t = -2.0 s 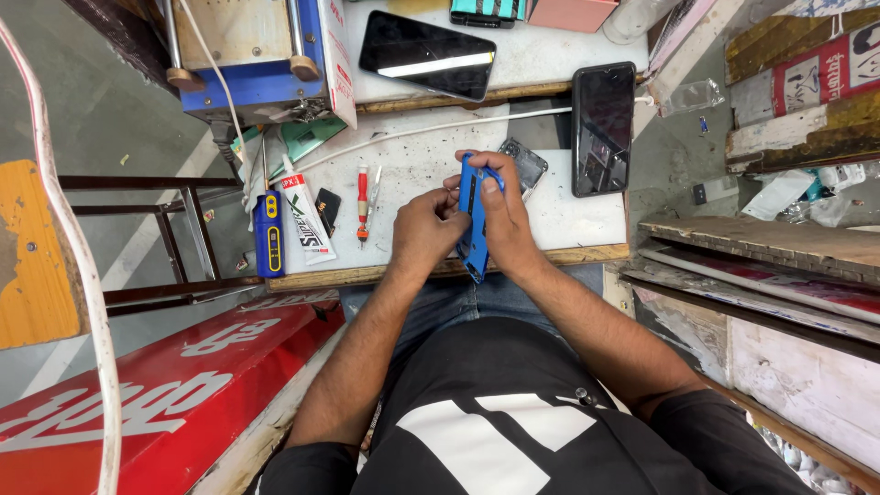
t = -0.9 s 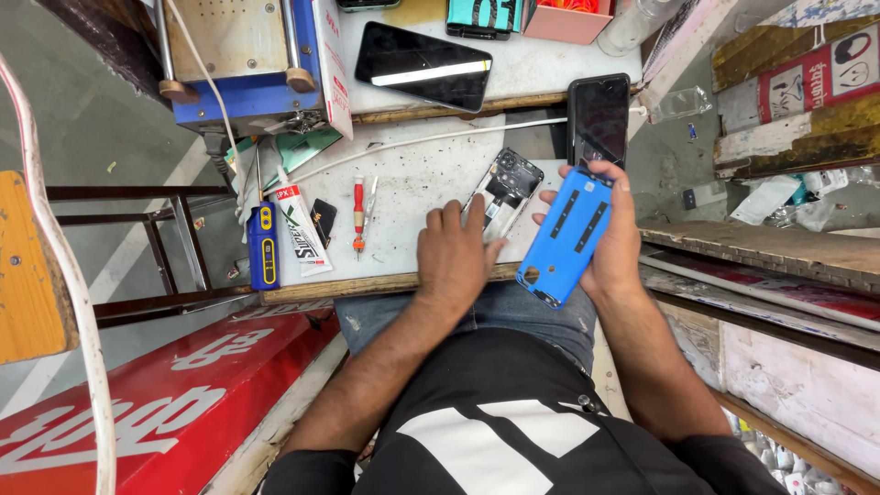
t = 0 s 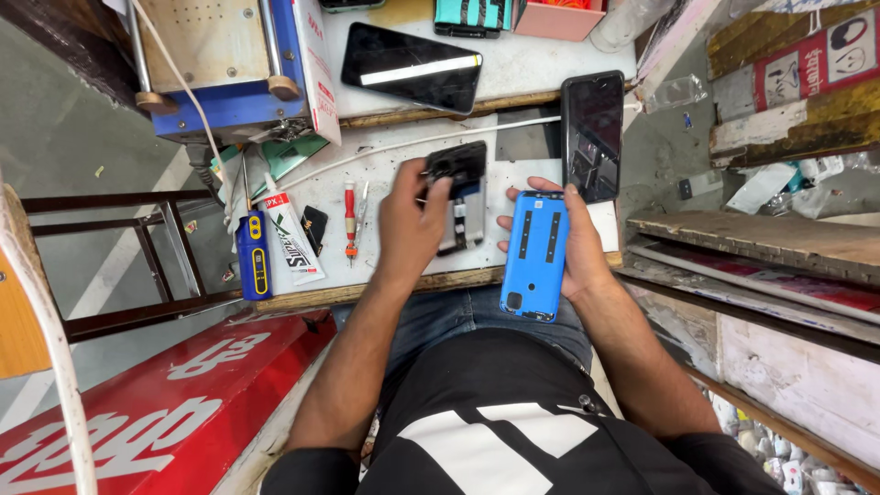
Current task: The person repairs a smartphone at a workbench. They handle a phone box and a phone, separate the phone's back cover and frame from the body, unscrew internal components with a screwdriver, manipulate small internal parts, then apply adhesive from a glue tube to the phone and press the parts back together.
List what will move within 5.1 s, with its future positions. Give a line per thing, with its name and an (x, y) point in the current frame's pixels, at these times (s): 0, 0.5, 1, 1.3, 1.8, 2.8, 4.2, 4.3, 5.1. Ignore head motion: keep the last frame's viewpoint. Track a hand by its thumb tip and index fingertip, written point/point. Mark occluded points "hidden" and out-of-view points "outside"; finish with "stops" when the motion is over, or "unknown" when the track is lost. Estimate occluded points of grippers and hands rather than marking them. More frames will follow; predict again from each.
blue phone back cover: (535, 254) (497, 263) (485, 264) (499, 242) (493, 240) (488, 253) (454, 229) (450, 228) (436, 235)
phone body with black screen: (457, 198) (439, 230) (430, 218) (442, 220) (467, 238) (466, 251) (440, 245) (437, 245) (436, 268)
left hand: (450, 182)/(441, 170) (441, 267)/(454, 258) (440, 249)/(429, 222) (445, 258)/(442, 221) (464, 270)/(455, 220) (451, 260)/(458, 253) (441, 235)/(439, 218) (436, 233)/(431, 214) (423, 239)/(422, 222)
right hand: (572, 186)/(530, 183) (494, 236)/(484, 186) (486, 247)/(484, 188) (527, 175)/(489, 164) (533, 174)/(486, 165) (510, 197)/(501, 185) (468, 229)/(457, 213) (469, 226)/(455, 213) (454, 234)/(443, 222)

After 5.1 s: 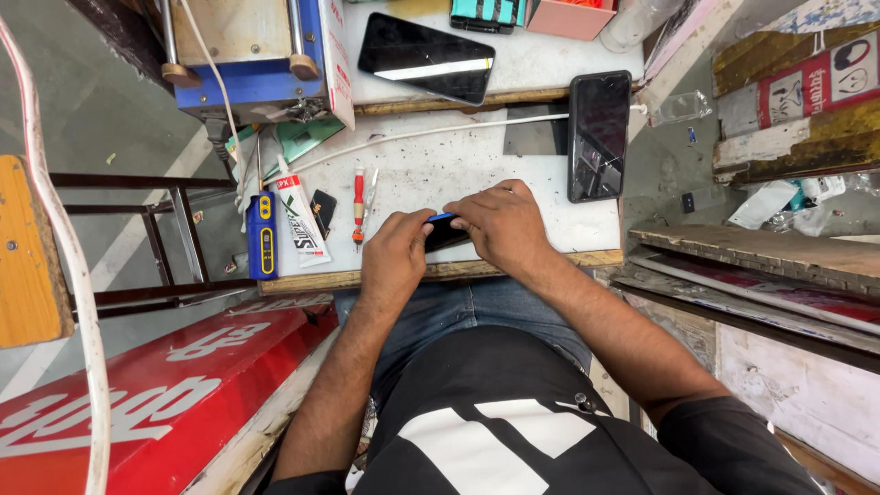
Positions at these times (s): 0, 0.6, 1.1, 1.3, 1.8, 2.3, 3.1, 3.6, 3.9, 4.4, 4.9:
blue phone back cover: (443, 221) (457, 211) (457, 209) (477, 207) (458, 211) (446, 212) (437, 208) (460, 205) (476, 182) (476, 198) (469, 198)
phone body with black screen: (445, 232) (457, 215) (460, 213) (476, 213) (461, 220) (448, 223) (438, 218) (460, 215) (476, 202) (475, 205) (472, 209)
left hand: (430, 225)/(429, 209) (441, 219)/(440, 199) (455, 219)/(456, 200) (462, 220)/(465, 202) (451, 222)/(440, 219) (438, 222)/(432, 217) (425, 220)/(417, 199) (448, 214)/(445, 197) (466, 195)/(458, 171) (463, 211)/(466, 189) (454, 210)/(447, 202)
right hand: (460, 221)/(450, 209) (469, 222)/(465, 187) (485, 213)/(485, 184) (479, 211)/(473, 191) (481, 208)/(473, 196) (460, 213)/(449, 200) (461, 214)/(460, 198) (466, 211)/(462, 193) (489, 192)/(484, 178) (481, 201)/(476, 184) (496, 199)/(485, 183)

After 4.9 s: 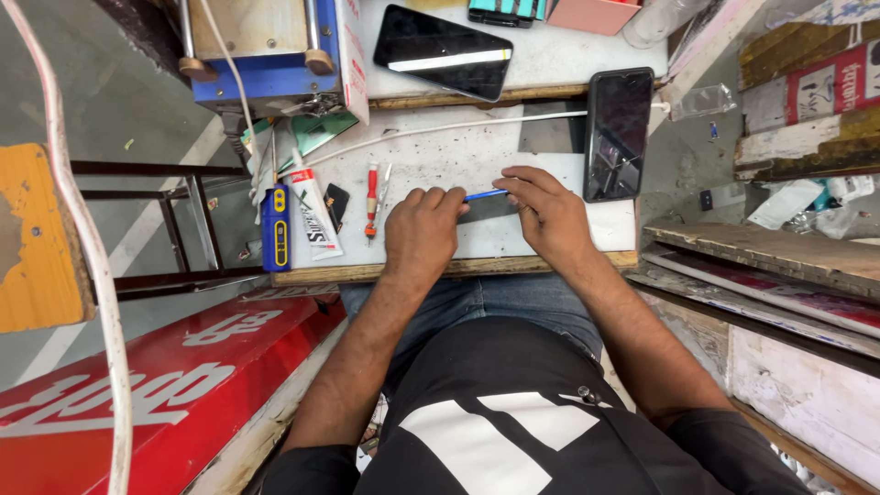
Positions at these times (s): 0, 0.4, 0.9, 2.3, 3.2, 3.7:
blue phone back cover: (481, 197) (465, 194) (455, 198) (482, 191) (502, 195) (500, 197)
phone body with black screen: (484, 208) (468, 208) (459, 211) (479, 207) (503, 197) (501, 198)
white and red glue tube: (314, 214) (314, 214) (314, 214) (314, 214) (306, 208) (376, 210)
left hand: (466, 208)/(459, 199) (454, 204)/(449, 188) (445, 205)/(442, 195) (464, 213)/(452, 213) (347, 212)/(308, 175) (389, 210)/(378, 171)
right hand: (509, 198)/(499, 182) (493, 196)/(485, 181) (479, 199)/(465, 186) (491, 201)/(486, 184) (513, 189)/(500, 174) (510, 191)/(499, 173)

